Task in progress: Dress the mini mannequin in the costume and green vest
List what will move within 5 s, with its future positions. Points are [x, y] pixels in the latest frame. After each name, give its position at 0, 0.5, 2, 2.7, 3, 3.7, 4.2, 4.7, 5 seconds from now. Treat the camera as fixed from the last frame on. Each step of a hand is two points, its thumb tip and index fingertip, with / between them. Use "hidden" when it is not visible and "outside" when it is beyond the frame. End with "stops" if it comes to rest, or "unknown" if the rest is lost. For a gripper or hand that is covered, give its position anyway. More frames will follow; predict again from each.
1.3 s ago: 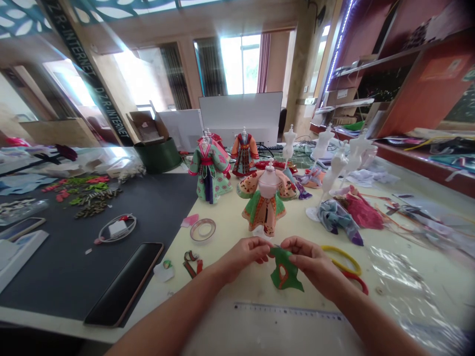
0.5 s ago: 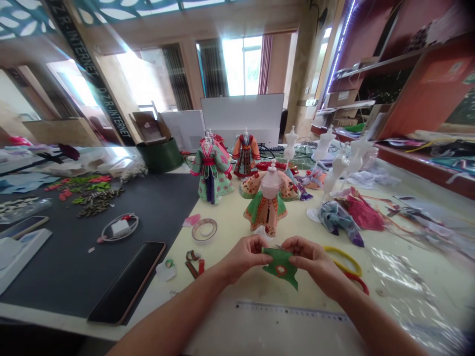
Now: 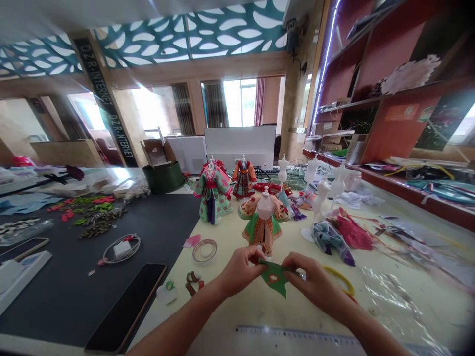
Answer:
small green vest with orange trim: [274, 277] [271, 210] [264, 200] [265, 205] stops
left hand: [267, 267]/[267, 265] [267, 197]/[264, 193] [257, 189]/[255, 177] [255, 188]/[253, 180] [248, 207]/[249, 213] [260, 211]/[253, 219] [257, 212]/[253, 218] [255, 218]/[252, 229] [253, 196]/[247, 185]
right hand: [284, 273]/[285, 278] [278, 196]/[279, 194] [269, 185]/[268, 183] [272, 191]/[273, 189] [286, 199]/[284, 200] [280, 211]/[279, 216] [277, 212]/[278, 217] [277, 213]/[278, 218] [281, 213]/[286, 209]

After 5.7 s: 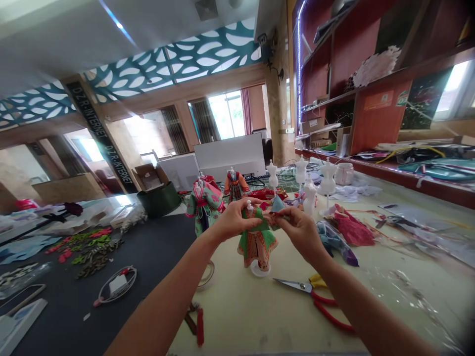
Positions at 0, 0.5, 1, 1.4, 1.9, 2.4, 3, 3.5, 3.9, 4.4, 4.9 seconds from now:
small green vest with orange trim: [254, 218] [253, 220] [250, 219] [249, 218] [248, 218] [239, 220] [222, 251] [217, 283] [215, 291] [213, 304] [213, 306]
mini mannequin in green and peach costume: [256, 238] [257, 240] [257, 239] [254, 238] [252, 238] [249, 233] [234, 254] [231, 275] [230, 283] [231, 290] [232, 290]
left hand: [261, 221]/[264, 203] [266, 223]/[265, 215] [263, 220]/[256, 218] [258, 221]/[254, 213] [259, 220]/[255, 214] [249, 226]/[248, 220] [237, 261]/[232, 257] [236, 295]/[232, 287] [233, 306]/[228, 288] [233, 313]/[229, 306] [234, 317]/[227, 308]
right hand: [275, 217]/[276, 217] [264, 197]/[265, 193] [246, 201]/[246, 199] [266, 205]/[262, 205] [267, 222]/[263, 223] [240, 262]/[234, 245] [249, 284]/[247, 278] [244, 293]/[241, 293] [244, 294]/[240, 299] [253, 308]/[246, 304] [246, 313]/[239, 310]

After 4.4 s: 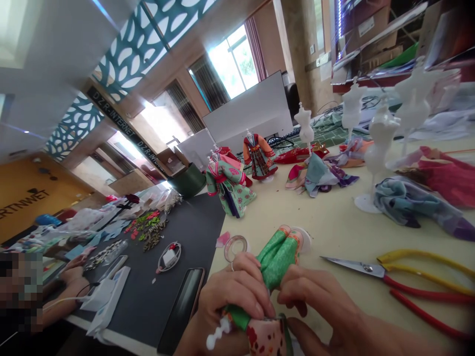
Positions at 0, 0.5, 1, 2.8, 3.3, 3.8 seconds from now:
small green vest with orange trim: [240, 314] [240, 316] [252, 307] [256, 313] [258, 314] [257, 331]
left hand: [269, 336]/[262, 323] [272, 349]/[261, 326] [273, 355]/[264, 339] [275, 351]/[275, 352] outside/[277, 355] [279, 355]/[278, 339]
right hand: [300, 314]/[289, 317] [290, 320]/[279, 320] [289, 310]/[280, 323] unknown

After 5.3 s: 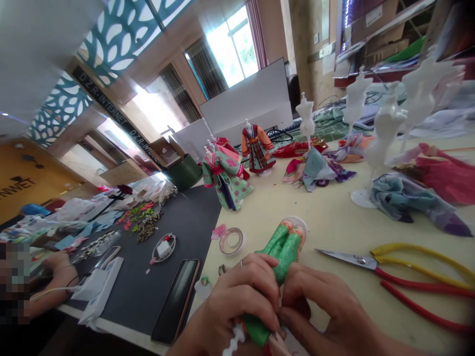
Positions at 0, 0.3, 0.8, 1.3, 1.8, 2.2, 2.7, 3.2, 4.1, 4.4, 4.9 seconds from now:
small green vest with orange trim: [257, 326] [256, 316] [256, 291] [277, 194] [276, 206] [268, 214] [260, 222] [258, 224] [269, 228] [247, 259] [250, 250]
mini mannequin in green and peach costume: [274, 274] [272, 271] [273, 263] [272, 222] [276, 246] [272, 257] [266, 265] [264, 266] [268, 269] [244, 313] [252, 294]
left hand: [284, 346]/[277, 334] [279, 337]/[274, 315] [281, 311]/[280, 283] [292, 172]/[280, 169] [297, 182]/[282, 171] [247, 234]/[237, 219] [239, 251]/[248, 249] [235, 249]/[230, 242] [214, 235]/[213, 230] [218, 233]/[219, 226] [218, 251]/[215, 236]
right hand: [284, 302]/[294, 323] [288, 303]/[298, 319] [299, 318]/[276, 295] [284, 223]/[286, 201] [272, 228]/[274, 218] [271, 236]/[273, 223] [264, 243]/[274, 237] [267, 245]/[270, 235] [286, 257]/[274, 222] [330, 220]/[322, 179] [249, 227]/[244, 230]

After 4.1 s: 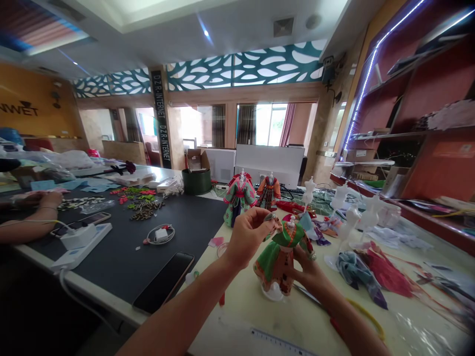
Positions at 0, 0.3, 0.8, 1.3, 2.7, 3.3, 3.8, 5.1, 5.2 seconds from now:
small green vest with orange trim: [288, 235] [288, 235] [281, 238] [278, 243] [294, 240] [307, 245] [310, 251] [309, 253] [310, 255]
mini mannequin in green and peach costume: [280, 257] [279, 257] [275, 260] [274, 256] [280, 255] [288, 262] stops
left hand: [277, 220]/[275, 219] [278, 220]/[277, 218] [270, 230]/[269, 224] [285, 247]/[285, 245] [294, 251]/[298, 250] [303, 255]/[307, 254] [308, 259]/[311, 258] [311, 264]/[315, 262] [312, 266]/[316, 262]
right hand: [284, 263]/[280, 242] [319, 241]/[319, 222] [286, 226]/[280, 228] [288, 232]/[284, 229] [303, 233]/[305, 232] [316, 237]/[320, 235] [319, 245]/[312, 253] [314, 253]/[313, 260] [315, 254]/[314, 261]

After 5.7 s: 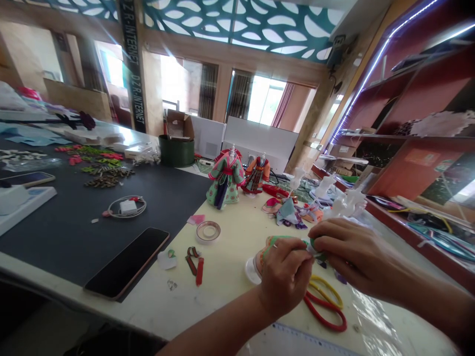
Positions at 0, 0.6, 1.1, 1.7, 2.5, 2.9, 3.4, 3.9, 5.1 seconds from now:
small green vest with orange trim: [310, 245] [312, 248] [314, 249] [316, 252] [320, 251] [320, 251] [321, 251] [320, 251] [301, 295]
mini mannequin in green and peach costume: [282, 252] [284, 252] [284, 253] [285, 256] [287, 256] [286, 257] [285, 257] [286, 257] [276, 268]
left hand: [308, 259]/[314, 258] [315, 266]/[321, 266] [319, 267]/[327, 268] [318, 259]/[325, 259] [320, 267]/[327, 271] [320, 262]/[325, 265] [324, 265]/[330, 267] [326, 264]/[332, 266] [295, 277]/[298, 280]
right hand: [322, 252]/[317, 259] [329, 257]/[317, 260] [331, 260]/[322, 264] [337, 261]/[320, 257] [341, 264]/[328, 269] [341, 266]/[328, 269] [340, 265]/[328, 269] [343, 261]/[330, 262] [321, 294]/[315, 287]

